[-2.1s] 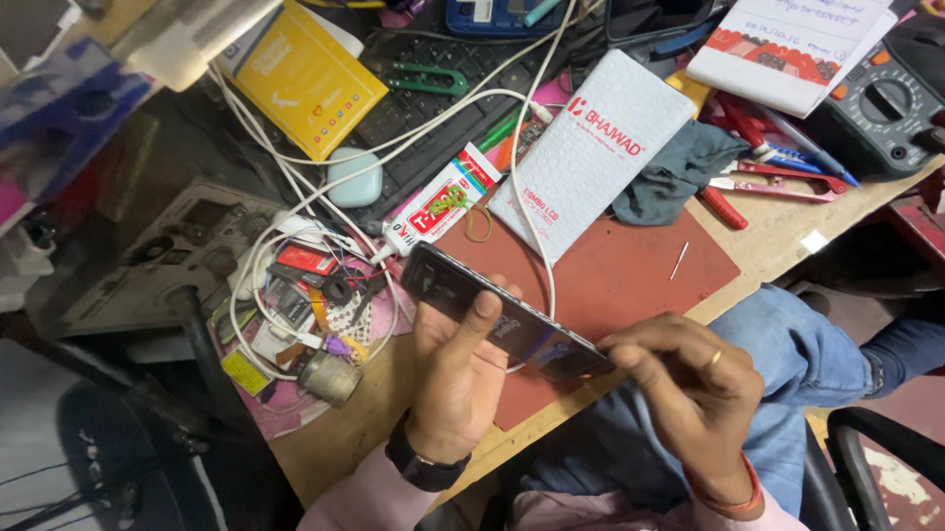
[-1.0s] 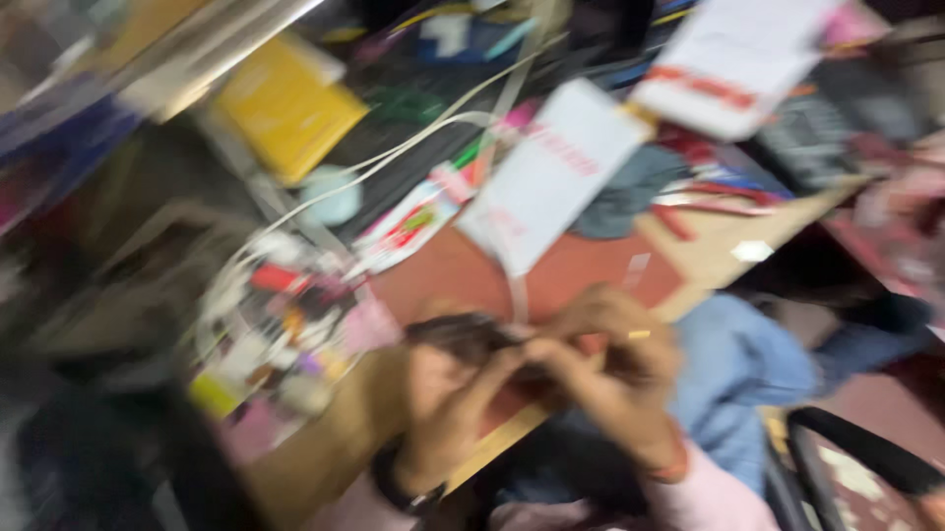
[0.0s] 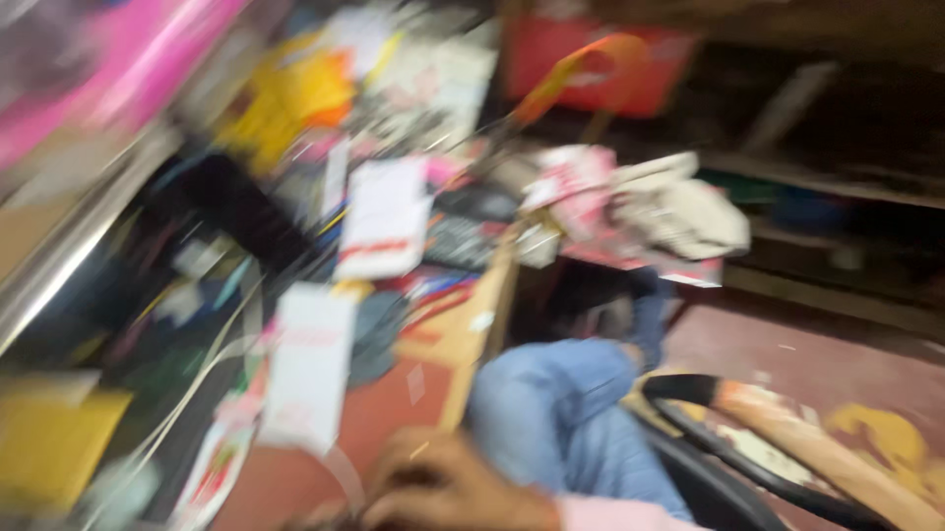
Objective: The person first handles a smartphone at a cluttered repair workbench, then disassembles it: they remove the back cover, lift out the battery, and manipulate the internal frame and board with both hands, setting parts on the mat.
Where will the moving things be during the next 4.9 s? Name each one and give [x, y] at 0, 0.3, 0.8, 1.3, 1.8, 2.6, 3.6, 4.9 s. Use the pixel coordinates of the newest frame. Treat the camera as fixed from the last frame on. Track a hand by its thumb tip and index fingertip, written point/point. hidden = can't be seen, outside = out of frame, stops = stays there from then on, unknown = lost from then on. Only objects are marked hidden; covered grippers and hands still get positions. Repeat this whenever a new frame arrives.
black smartphone with printed screen film: [337, 528] [338, 527] [331, 521] [339, 520] [352, 525] [354, 529] [366, 522] [326, 525]
left hand: [341, 500]/[296, 486] outside/[291, 524] [337, 515]/[318, 483] [354, 528]/[329, 478] [361, 530]/[335, 481] outside/[333, 484] [383, 514]/[358, 475] [336, 528]/[277, 496]
right hand: [379, 510]/[376, 500] [439, 451]/[425, 439] [392, 472]/[383, 446] outside/[348, 455] [363, 524]/[370, 467] [374, 521]/[372, 464] [386, 450]/[373, 442] outside/[420, 499]

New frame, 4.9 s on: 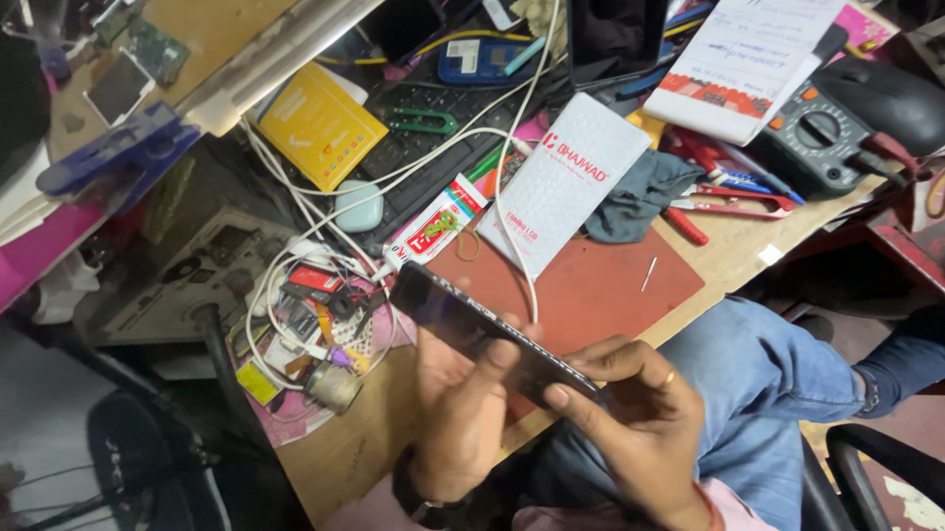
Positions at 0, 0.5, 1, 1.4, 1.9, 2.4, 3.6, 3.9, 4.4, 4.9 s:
black smartphone with printed screen film: [495, 338] [489, 343] [486, 336] [490, 335] [493, 336] [489, 338] [474, 326] [479, 331] [502, 352] [535, 373]
left hand: [508, 349]/[463, 285] [539, 371]/[485, 296] [540, 364]/[496, 307] [542, 359]/[491, 304] [544, 359]/[492, 301] [529, 363]/[481, 299] [514, 344]/[459, 290] [518, 349]/[462, 289] [552, 378]/[515, 327] [579, 407]/[540, 335]
right hand: [563, 398]/[586, 377] [585, 401]/[590, 390] [584, 393]/[586, 382] [565, 354]/[585, 370] [567, 352]/[584, 364] [676, 402]/[673, 380] [640, 380]/[631, 355] [608, 395]/[601, 365] [587, 389]/[596, 365] [572, 361]/[584, 344]

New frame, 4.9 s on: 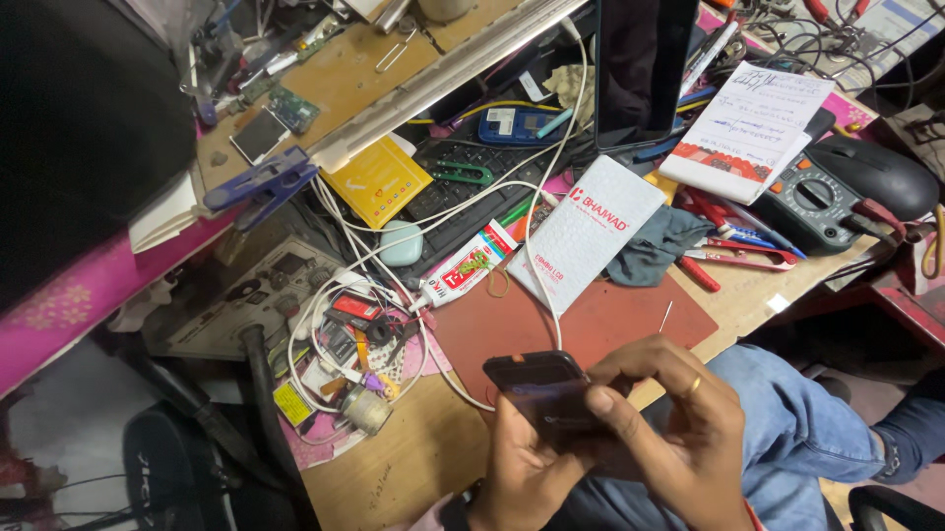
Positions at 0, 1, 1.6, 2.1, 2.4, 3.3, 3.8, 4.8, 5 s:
black smartphone with printed screen film: [558, 406] [560, 411] [560, 413] [499, 381] [374, 345] [280, 376] [309, 359] [500, 359] [537, 325]
white charging cable: [557, 324] [557, 324] [557, 324] [557, 324] [557, 324] [456, 249] [430, 227] [443, 239] [443, 239]
bunch of green and yellow rubber bands: [472, 263] [472, 263] [472, 263] [472, 263] [472, 263] hidden hidden [541, 221] [614, 206]
left hand: [599, 444]/[561, 372] [595, 426]/[557, 384] [597, 434]/[558, 375] [543, 397]/[485, 342] [429, 354]/[362, 304] [396, 346]/[319, 299] [417, 332]/[340, 286] [535, 348]/[500, 287] [563, 317]/[533, 262]
right hand: [595, 392]/[606, 376] [615, 395]/[616, 383] [615, 391]/[607, 380] [651, 360]/[639, 329] [608, 403]/[579, 360] [461, 232]/[463, 217] [394, 146]/[392, 123] [555, 223]/[552, 213] [626, 204]/[621, 193]

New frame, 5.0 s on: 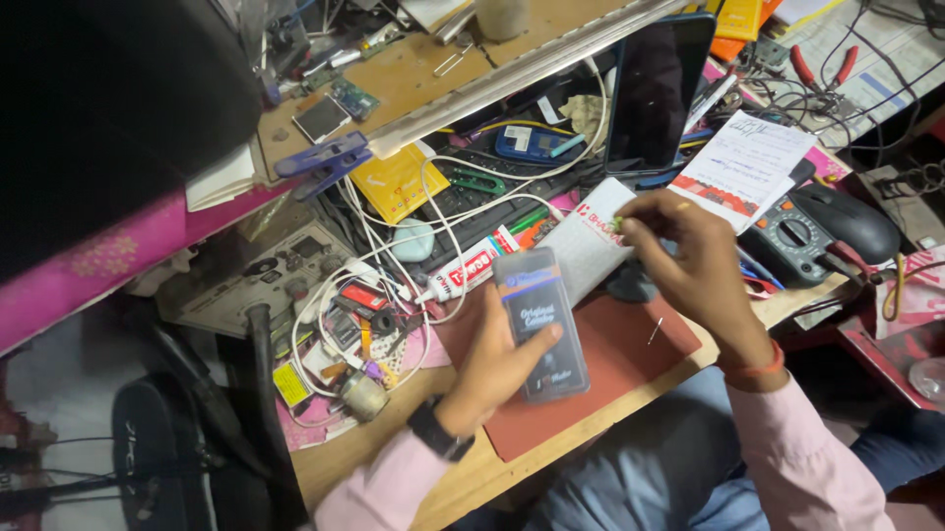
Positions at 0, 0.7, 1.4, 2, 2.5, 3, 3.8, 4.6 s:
black smartphone with printed screen film: [540, 324] [561, 289] stops
bunch of green and yellow rubber bands: [616, 226] hidden hidden hidden [559, 375] [596, 395] [602, 449] [584, 430]
left hand: [557, 326]/[533, 272] [562, 297]/[521, 237] unknown
right hand: [627, 225]/[622, 215] [642, 315]/[638, 303] unknown

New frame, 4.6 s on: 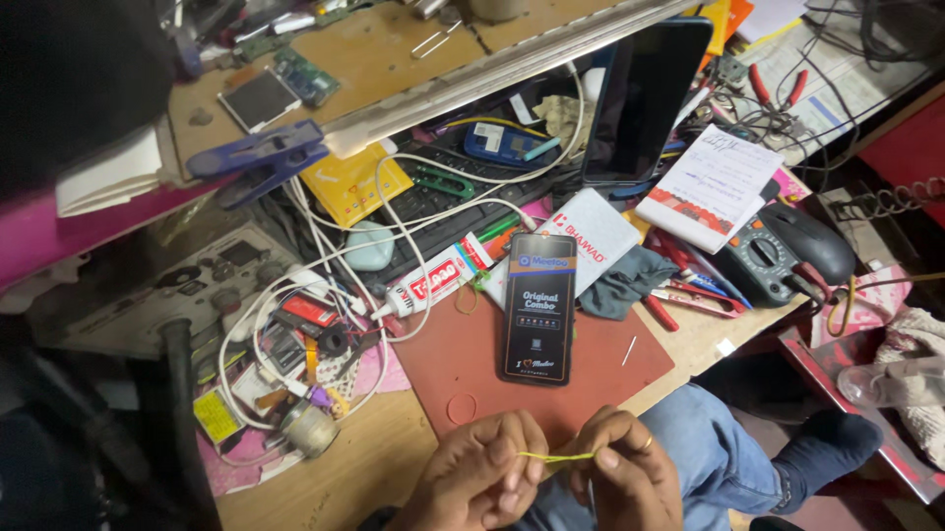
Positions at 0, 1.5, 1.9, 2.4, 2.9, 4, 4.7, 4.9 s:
bunch of green and yellow rubber bands: [555, 457] [562, 449] [551, 455] [527, 438] [518, 422] [451, 352] [483, 351] [483, 358]
left hand: [502, 446]/[515, 479] [573, 480]/[568, 468] [528, 471]/[528, 458] [508, 418]/[509, 423] [523, 432]/[520, 430] [466, 374]/[455, 362] [485, 368]/[453, 322] [473, 360]/[450, 327]
right hand: [605, 455]/[591, 455] [628, 442]/[620, 432] [586, 429]/[576, 423] [567, 430]/[568, 419] [547, 432]/[545, 426] [495, 287]/[498, 268] [513, 367]/[510, 359] [516, 364]/[514, 360]

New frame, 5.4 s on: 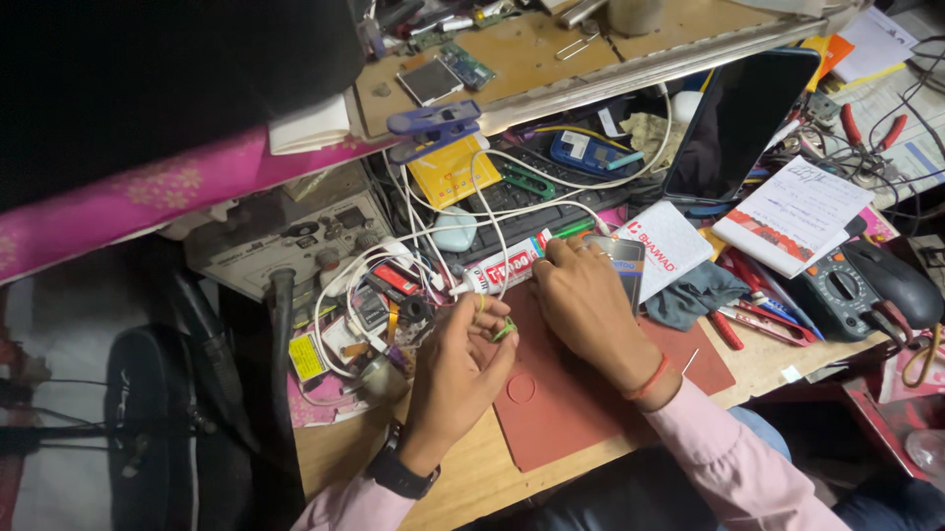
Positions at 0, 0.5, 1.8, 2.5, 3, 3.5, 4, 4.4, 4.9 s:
black smartphone with printed screen film: [616, 288] [616, 288] [616, 288] [616, 288] [616, 288] [602, 303] [665, 311] [749, 362] [739, 367]
bunch of green and yellow rubber bands: [503, 330] [512, 352] hidden [517, 230] [514, 233] stops
left hand: [513, 333]/[501, 312] [519, 361]/[519, 342] [539, 274]/[535, 237] [516, 239]/[514, 223] [529, 225]/[520, 206] [591, 303]/[548, 251] [597, 385]/[566, 299] [598, 496]/[547, 382] [574, 482]/[499, 382]
right hand: [534, 288]/[548, 280] [563, 324]/[571, 310] [659, 346]/[664, 329] [579, 282]/[583, 266] [647, 243]/[650, 238] [604, 334]/[626, 282] [670, 342]/[694, 314] [741, 403]/[771, 391] [741, 411]/[770, 407]

